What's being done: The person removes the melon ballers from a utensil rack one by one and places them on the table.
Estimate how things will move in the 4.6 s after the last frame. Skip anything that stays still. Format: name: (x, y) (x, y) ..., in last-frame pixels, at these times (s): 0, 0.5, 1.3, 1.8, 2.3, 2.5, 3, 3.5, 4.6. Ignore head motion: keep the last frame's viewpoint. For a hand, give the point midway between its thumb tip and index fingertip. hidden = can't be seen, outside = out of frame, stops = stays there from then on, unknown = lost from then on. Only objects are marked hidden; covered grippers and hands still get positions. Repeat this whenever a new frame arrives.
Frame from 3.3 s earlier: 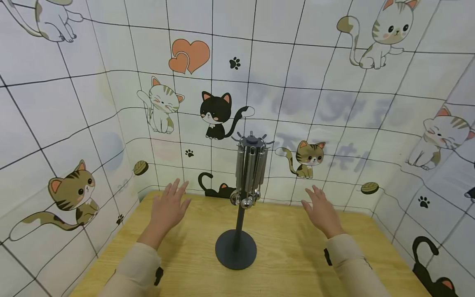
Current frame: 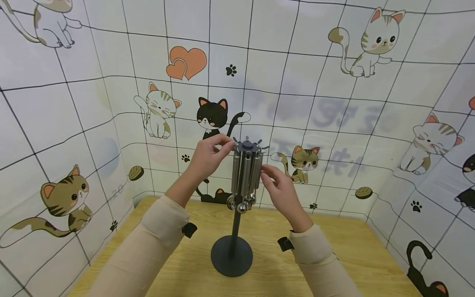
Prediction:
steel melon baller with small oval scoop: hidden (258, 176) (258, 176) (263, 172) (271, 176) (275, 177) (282, 185) (294, 191) (314, 213)
right hand: (263, 170) (259, 173) (263, 167) (268, 166) (276, 167) (280, 169) (287, 174) (298, 181) (319, 205)

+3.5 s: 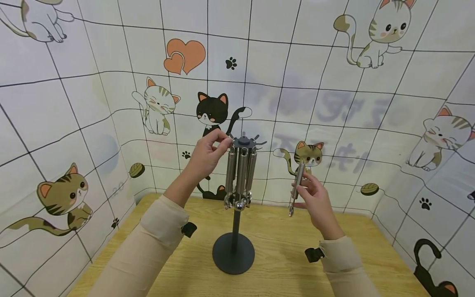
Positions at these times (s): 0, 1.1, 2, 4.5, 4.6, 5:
steel melon baller with small oval scoop: (296, 188) (317, 211) (325, 232) hidden (333, 244) (334, 245)
right hand: (301, 178) (323, 202) (329, 220) unknown

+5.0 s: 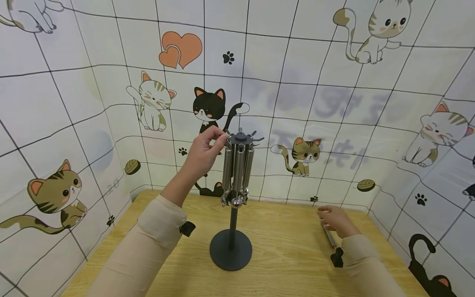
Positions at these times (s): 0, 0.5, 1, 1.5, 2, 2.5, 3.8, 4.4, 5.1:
steel melon baller with large scoop: hidden hidden hidden hidden hidden (249, 173) (271, 175) (289, 183) (311, 206)
right hand: (321, 210) (296, 190) (271, 172) (260, 160) (250, 159) (253, 156) (280, 159) (297, 168) (318, 188)

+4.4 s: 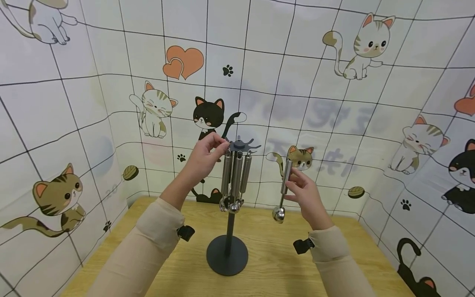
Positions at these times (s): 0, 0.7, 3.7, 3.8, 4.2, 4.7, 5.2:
steel melon baller with large scoop: (284, 188) (304, 211) (336, 246) stops
right hand: (292, 174) (311, 194) (344, 241) (344, 239) (346, 239) (342, 229) (323, 207)

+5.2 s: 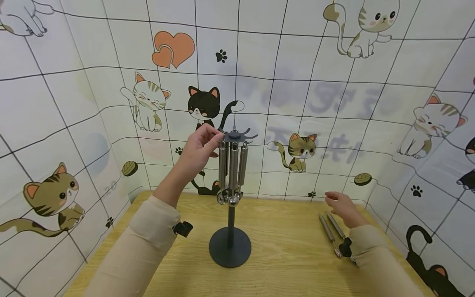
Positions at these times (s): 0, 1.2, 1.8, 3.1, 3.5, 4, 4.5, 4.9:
steel melon baller with small round scoop: (242, 171) (242, 171) (242, 171) (247, 173) (254, 171) (272, 176) (293, 183) (308, 188)
right hand: (328, 195) (252, 165) (241, 163) (249, 163) (256, 160) (274, 166) (295, 173) (310, 179)

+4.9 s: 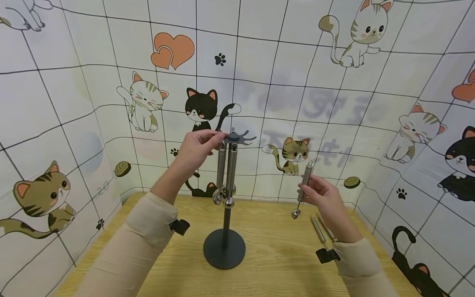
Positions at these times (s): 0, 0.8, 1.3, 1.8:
steel melon baller with small round scoop: (303, 190) (325, 199) (337, 206) (348, 215)
right hand: (305, 181) (328, 190) (341, 196) (352, 205)

